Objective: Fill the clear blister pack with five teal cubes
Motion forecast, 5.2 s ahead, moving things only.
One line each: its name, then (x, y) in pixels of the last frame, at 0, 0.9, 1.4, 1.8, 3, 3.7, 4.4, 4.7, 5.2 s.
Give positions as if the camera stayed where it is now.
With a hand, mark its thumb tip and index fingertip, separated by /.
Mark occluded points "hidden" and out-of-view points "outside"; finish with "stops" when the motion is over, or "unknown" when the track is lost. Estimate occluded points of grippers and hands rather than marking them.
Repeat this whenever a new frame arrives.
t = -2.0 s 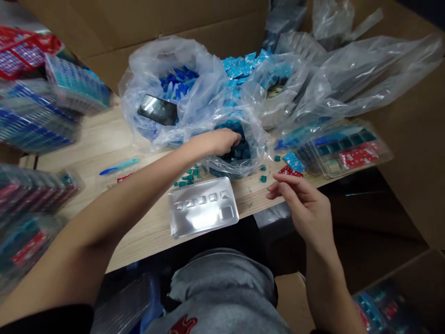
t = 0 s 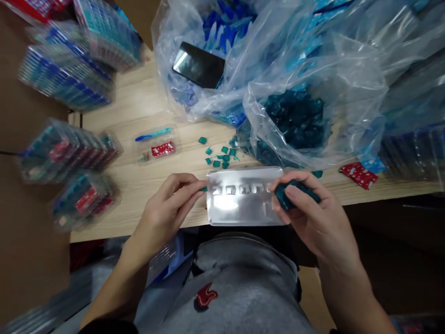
handful of teal cubes: (295, 195) (258, 197) (273, 194) (262, 199) (275, 218) (253, 230) (241, 235) (228, 235) (250, 210)
teal cube: hidden (242, 202) (218, 196) (232, 199) (217, 191) stops
teal cube: hidden hidden hidden hidden (241, 218) (226, 233) (218, 232) (203, 226) (227, 204)
left hand: (198, 193)/(210, 184) (232, 209)/(237, 187) (226, 199)/(228, 188) (223, 205)/(231, 195) (229, 214)/(239, 213) unknown
right hand: (281, 185)/(283, 183) (246, 196)/(240, 179) (261, 191)/(257, 182) (246, 199)/(247, 192) (256, 215)/(250, 207) (232, 236)/(225, 219) (219, 242)/(216, 230) (209, 236)/(200, 228) (230, 213)/(225, 206)

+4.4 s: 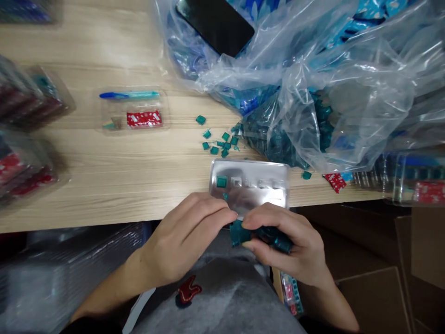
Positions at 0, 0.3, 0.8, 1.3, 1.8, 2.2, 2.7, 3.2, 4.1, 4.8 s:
handful of teal cubes: (271, 238) (266, 240) (283, 213) (281, 204) (279, 197) (304, 210) (309, 204) (313, 207) (287, 204) (292, 203)
teal cube: (239, 233) (227, 227) (249, 201) (234, 182) stops
teal cube: hidden hidden hidden hidden hidden hidden hidden (285, 198) (264, 200) (266, 195)
left hand: (217, 218)/(233, 215) (212, 202)/(225, 204) (174, 149)/(183, 145) (197, 152)/(197, 151) (247, 202)/(262, 184) (273, 209)/(282, 200) (253, 173)/(274, 151) (271, 197)/(291, 196) (260, 205)/(268, 205) (233, 209)/(251, 200)
right hand: (241, 244)/(241, 232) (233, 239)/(231, 232) (251, 212)/(253, 206) (237, 187)/(232, 180) (257, 199)/(251, 161) (280, 208)/(283, 189) (292, 209)/(287, 173) (288, 206)/(286, 179) (259, 207)/(256, 194) (267, 200)/(266, 188)

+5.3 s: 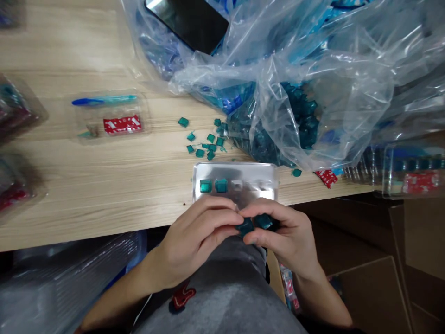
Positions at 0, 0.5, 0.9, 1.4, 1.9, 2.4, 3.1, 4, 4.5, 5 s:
handful of teal cubes: (265, 222) (250, 191) (261, 196) (296, 216) (303, 218) (294, 205) (285, 192) (314, 221) (296, 230) (303, 200)
teal cube: (245, 225) (237, 186) (238, 186) (238, 186) (238, 186) (238, 186) (238, 186) (238, 186) (238, 186) hidden
teal cube: hidden hidden hidden (265, 208) (270, 209) (257, 186) (252, 188) stops
teal cube: hidden hidden hidden hidden hidden hidden hidden (283, 214) (271, 219) (280, 185)
left hand: (233, 222)/(244, 220) (193, 192)/(204, 188) (206, 198)/(215, 190) (248, 208)/(267, 204) (250, 209)/(263, 209) (209, 194)/(221, 188) (214, 199)/(226, 191) (268, 214)/(290, 207) (268, 218)/(274, 216) (246, 205)/(261, 195)
right hand: (234, 241)/(236, 217) (234, 190)/(238, 182) (235, 200)/(235, 171) (259, 218)/(259, 196) (270, 214)/(272, 197) (258, 191)/(256, 184) (272, 196)/(261, 169) (288, 226)/(286, 206) (274, 227)/(274, 220) (286, 188)/(279, 190)

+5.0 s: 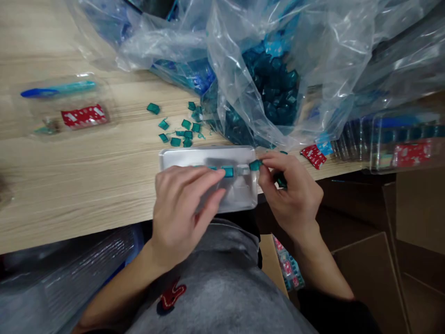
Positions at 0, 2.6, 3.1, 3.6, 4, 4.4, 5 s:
clear blister tray with five pockets: (212, 181) (213, 188) (134, 202) (37, 219) (75, 201) (67, 190) (70, 187)
teal cube: hidden (160, 178) (76, 193) outside (36, 204) (26, 192) (31, 189)
teal cube: hidden (183, 177) (105, 188) (11, 203) (55, 196) (44, 186) (49, 184)
teal cube: hidden (205, 174) (133, 183) (44, 195) (74, 189) (64, 179) (69, 178)
teal cube: (227, 173) (227, 169) (167, 176) (99, 183) (105, 182) (97, 173) (100, 172)
teal cube: (255, 165) (249, 169) (221, 210) (112, 151) (78, 130) (93, 154) (128, 168)
left hand: (217, 189)/(229, 177) (179, 217)/(184, 193) unknown
right hand: (263, 168)/(253, 171) (244, 172)/(232, 163) (242, 217)/(206, 206) (115, 158)/(109, 154) (90, 135)/(53, 112) (94, 157)/(87, 161) (131, 168)/(124, 172)

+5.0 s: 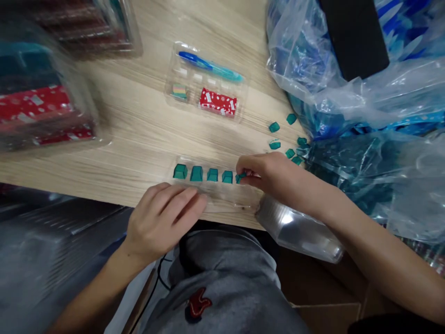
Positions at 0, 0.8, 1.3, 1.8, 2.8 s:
clear blister tray with five pockets: (212, 185) (206, 168) outside (215, 88) hidden
clear blister pack with blue pen and red packet: (208, 83) (208, 83) (208, 83) (214, 90) hidden
teal cube: (180, 172) (152, 146) hidden (186, 65) hidden
teal cube: (197, 173) (180, 147) outside (201, 72) hidden
teal cube: (213, 175) (205, 147) (205, 0) (216, 78) hidden
teal cube: (227, 176) (228, 149) (221, 52) (230, 84) hidden
teal cube: (241, 178) (252, 149) (233, 87) (244, 89) hidden
left hand: (195, 199)/(204, 199) (177, 181)/(189, 186) (180, 52)/(144, 32) (175, 74)/(175, 66) unknown
right hand: (243, 180)/(236, 181) (264, 163)/(252, 132) (245, 72)/(237, 54) (244, 74)/(240, 75) unknown

